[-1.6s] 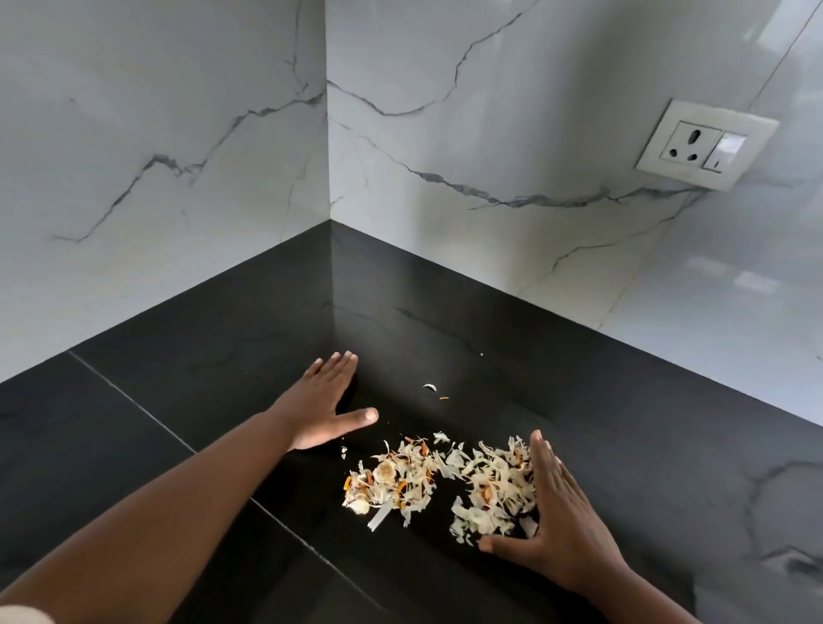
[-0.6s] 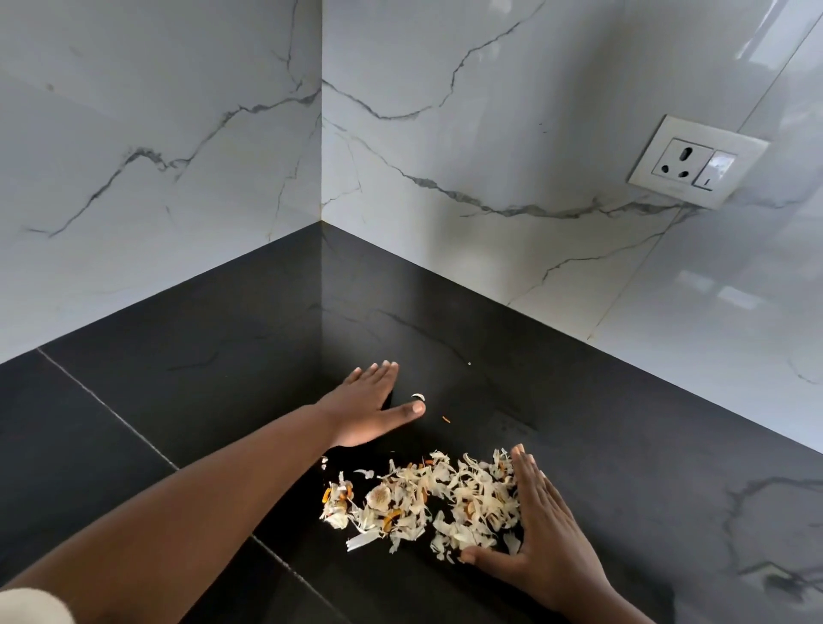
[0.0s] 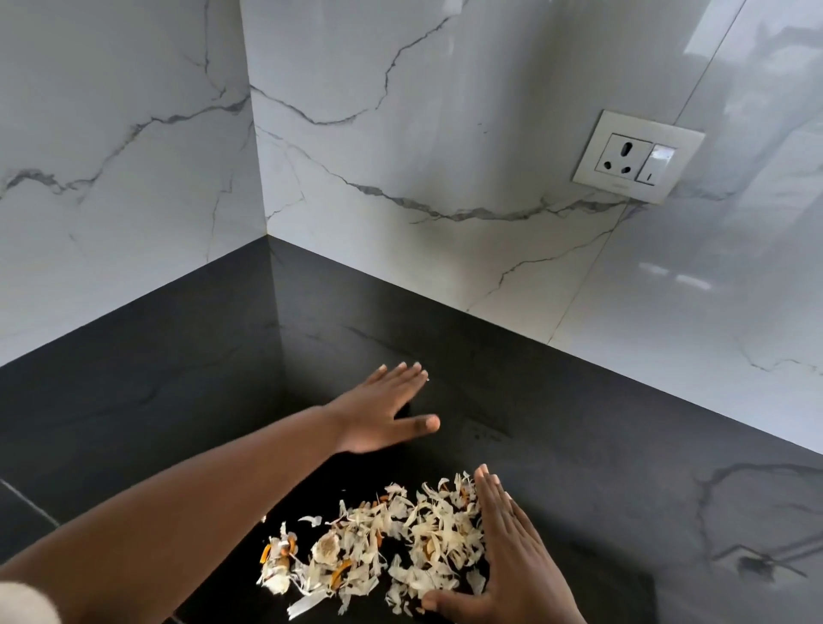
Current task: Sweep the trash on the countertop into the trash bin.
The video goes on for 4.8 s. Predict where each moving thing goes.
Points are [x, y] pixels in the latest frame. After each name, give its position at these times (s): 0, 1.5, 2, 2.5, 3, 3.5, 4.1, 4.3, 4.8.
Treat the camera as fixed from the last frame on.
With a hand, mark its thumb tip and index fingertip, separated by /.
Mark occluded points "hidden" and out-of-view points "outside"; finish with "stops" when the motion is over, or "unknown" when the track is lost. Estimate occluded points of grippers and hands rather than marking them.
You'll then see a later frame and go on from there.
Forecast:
pile of vegetable peel scraps: [392, 543] [431, 539] [422, 553] [427, 547] [427, 547] [427, 547] [425, 581] [418, 561] [396, 544]
left hand: [439, 423]/[428, 367] [423, 576]/[352, 486] [266, 611]/[176, 580] [246, 601]/[169, 567] [250, 602]/[173, 566] stops
right hand: [420, 603]/[488, 458] [445, 611]/[494, 463] [460, 603]/[493, 468] outside/[291, 618] [424, 477]/[422, 424] [395, 457]/[397, 469] [382, 555]/[379, 500] outside/[393, 500] [404, 564]/[403, 533]

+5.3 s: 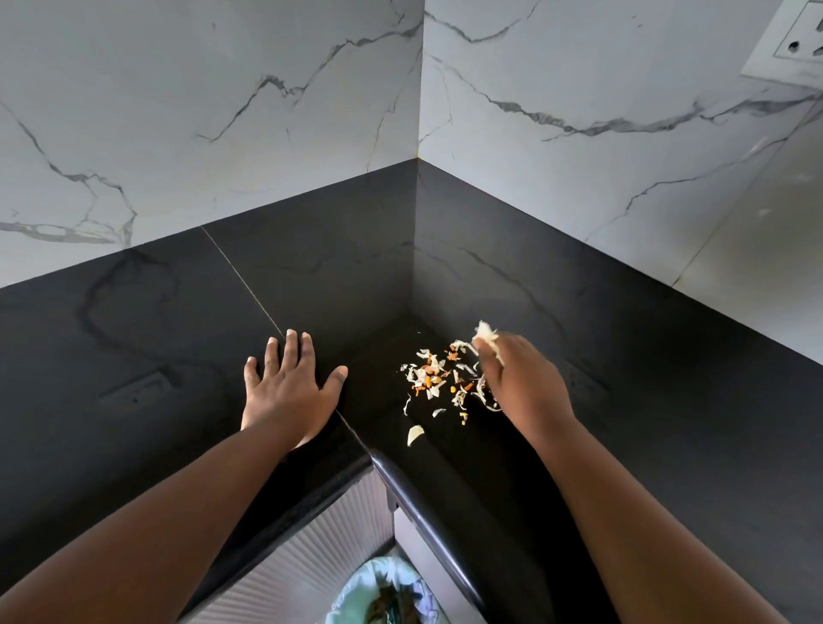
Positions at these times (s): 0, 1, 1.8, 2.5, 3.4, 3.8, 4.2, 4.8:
pile of vegetable peel scraps: [484, 354] outside [369, 622] [463, 384] [463, 384] [463, 384] [463, 384] [427, 382]
left hand: [340, 362]/[302, 330] outside outside/[345, 609] outside [338, 537]/[322, 443] [393, 426]/[346, 353] [397, 407]/[355, 342] [397, 407]/[356, 341]
right hand: [481, 342]/[489, 350] [334, 545]/[310, 601] [387, 588]/[392, 603] outside [468, 564]/[589, 516] [488, 477]/[601, 423] [465, 407]/[542, 341] [395, 375]/[406, 316]

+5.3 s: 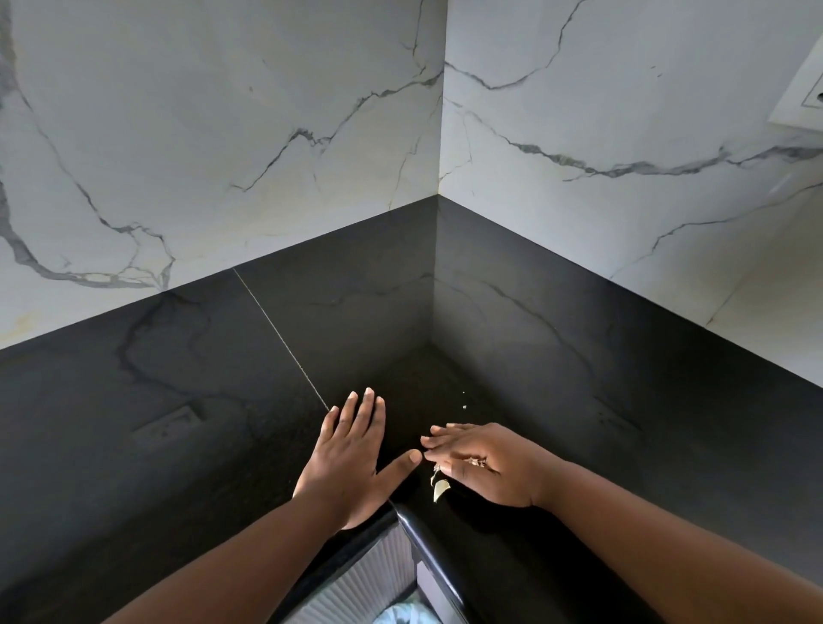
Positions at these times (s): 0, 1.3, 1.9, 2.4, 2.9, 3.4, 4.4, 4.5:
pile of vegetable peel scraps: [463, 466] [493, 465] [488, 451] [482, 450] [477, 449] [505, 482] [545, 459] [583, 458]
left hand: [414, 452]/[381, 390] [396, 440]/[380, 390] [396, 440]/[380, 389] [396, 440]/[380, 389] [396, 439]/[380, 390] [395, 441]/[379, 392] [399, 446]/[384, 401] [401, 466]/[393, 419]
right hand: [443, 458]/[421, 446] [492, 474]/[546, 429] [468, 440]/[522, 398] [432, 428]/[464, 382] [460, 452]/[463, 439] [491, 470]/[543, 443] [550, 421]/[540, 453] [576, 438]/[590, 463]

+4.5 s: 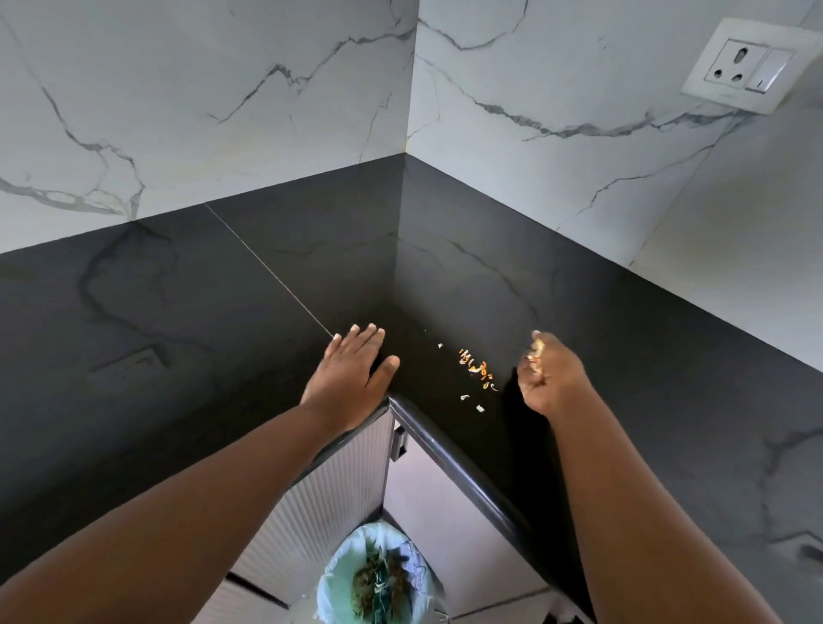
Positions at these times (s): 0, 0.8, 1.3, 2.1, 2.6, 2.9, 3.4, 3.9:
pile of vegetable peel scraps: [535, 358] [382, 577] [475, 374] [475, 374] [475, 374] [475, 374] [485, 381] [486, 380]
left hand: [393, 355]/[382, 324] [358, 617]/[338, 578] outside/[338, 589] [374, 600]/[367, 558] [430, 438]/[420, 398] [458, 362]/[410, 315] [519, 406]/[489, 354] [406, 476]/[435, 512]
right hand: [532, 336]/[543, 350] [372, 563]/[382, 578] [407, 555]/[395, 567] [377, 538]/[379, 549] [467, 434]/[512, 405] [469, 436]/[538, 381] [457, 413]/[517, 373] [477, 362]/[494, 336]

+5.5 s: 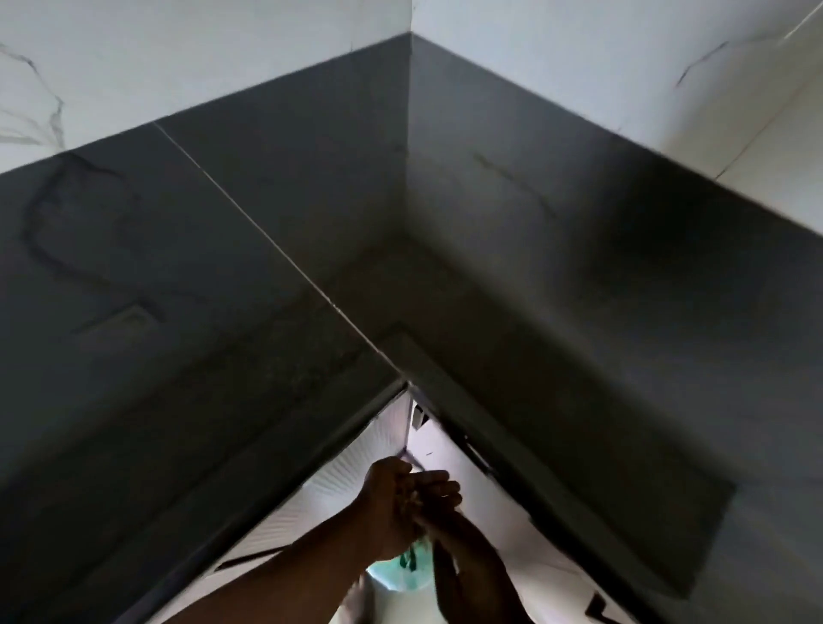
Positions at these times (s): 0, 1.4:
left hand: [415, 474]/[451, 485] [432, 512]/[436, 482]

